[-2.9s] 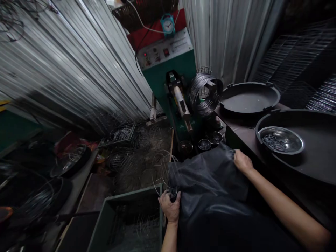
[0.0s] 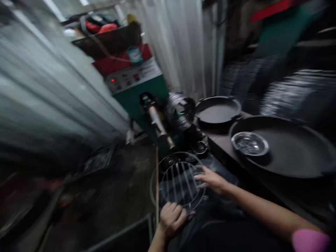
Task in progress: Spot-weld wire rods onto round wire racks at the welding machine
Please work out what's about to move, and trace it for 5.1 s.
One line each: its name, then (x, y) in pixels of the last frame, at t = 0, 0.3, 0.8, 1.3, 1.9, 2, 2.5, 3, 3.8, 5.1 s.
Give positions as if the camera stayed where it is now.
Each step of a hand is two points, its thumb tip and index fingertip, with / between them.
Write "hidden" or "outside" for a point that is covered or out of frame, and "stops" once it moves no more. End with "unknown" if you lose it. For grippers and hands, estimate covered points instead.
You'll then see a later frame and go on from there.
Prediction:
round wire rack: (177, 183) (183, 180) (188, 177) (191, 175) (191, 171) (191, 172) (192, 171) (191, 171) (189, 174) (189, 175)
single wire ring: hidden hidden hidden hidden hidden hidden hidden (187, 108) (200, 150) (195, 161)
left hand: (193, 216)/(187, 218) (192, 217)/(185, 209) (157, 180)/(160, 173) (170, 181)/(169, 177) (173, 181)/(172, 176) (173, 181)/(172, 176) (174, 182)/(172, 177) (174, 181)/(172, 176) (170, 180)/(169, 176) (170, 180)/(169, 176)
right hand: (194, 177)/(193, 169) (199, 173)/(200, 170) (200, 158)/(199, 156) (201, 147)/(202, 148) (176, 102)/(177, 104) (177, 102)/(178, 104) (178, 104)/(179, 103) (181, 96)/(180, 96) (211, 163)/(210, 162) (211, 179)/(208, 185)

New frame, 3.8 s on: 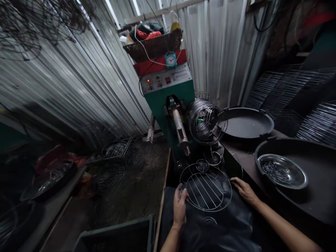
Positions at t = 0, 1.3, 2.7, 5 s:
round wire rack: (205, 188) (205, 190) (207, 187) (211, 195)
single wire ring: (220, 165) (214, 176) (219, 191) hidden
left hand: (184, 189)/(182, 184) (185, 189)/(182, 183) (174, 185)/(184, 181) (188, 195)/(189, 193)
right hand: (231, 183)/(230, 181) (232, 203)/(226, 208) (217, 157)/(215, 157) outside

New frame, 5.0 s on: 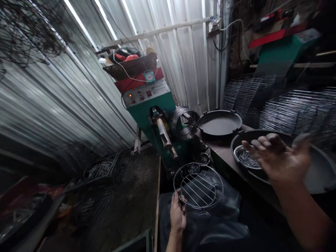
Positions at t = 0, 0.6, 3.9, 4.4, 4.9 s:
round wire rack: (198, 188) (196, 187) (198, 186) (199, 186) (189, 177)
left hand: (178, 192)/(179, 190) (175, 190)/(177, 189) (181, 189)/(181, 188) (180, 187)/(181, 187) (168, 177)/(171, 177)
right hand: (313, 135)/(277, 142) (250, 198)/(247, 184) unknown

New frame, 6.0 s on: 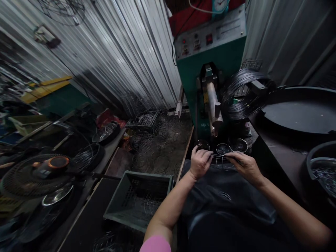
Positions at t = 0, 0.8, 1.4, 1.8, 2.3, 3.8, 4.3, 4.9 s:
round wire rack: (219, 157) (221, 161) (220, 150) (220, 148) (221, 150) (218, 142) stops
left hand: (212, 157)/(214, 154) (219, 169)/(212, 159) (211, 154)/(206, 150) (213, 152)/(209, 146) (215, 155)/(213, 152) (213, 145)/(213, 142) stops
right hand: (228, 158)/(224, 157) (227, 152)/(224, 152) (230, 145)/(230, 146) (228, 144)/(229, 146) (224, 147)/(227, 150) (221, 136)/(224, 139) stops

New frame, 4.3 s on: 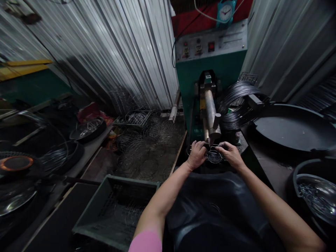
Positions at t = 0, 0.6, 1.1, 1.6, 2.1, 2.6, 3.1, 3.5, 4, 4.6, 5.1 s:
round wire rack: (211, 154) (212, 153) (212, 155) (218, 154) (220, 156) (212, 161) (208, 157) (208, 155) (212, 155) (212, 158) (211, 155)
left hand: (206, 155)/(207, 152) (206, 155)/(207, 152) (207, 155)/(207, 152) (206, 156)/(205, 154) (207, 156)/(205, 152) (214, 170)/(205, 161) (212, 162)/(208, 161) (211, 161)/(206, 159) (210, 156)/(206, 154) (205, 151)/(201, 154) (197, 147)/(194, 151)
right hand: (216, 146)/(218, 149) (215, 146)/(218, 149) (215, 147)/(218, 149) (231, 152)/(230, 152) (234, 153)/(233, 156) (222, 159)/(221, 161) (217, 159)/(217, 159) (218, 158)/(215, 157) (215, 151)/(214, 151) (228, 162)/(225, 160) (217, 149)/(216, 152)

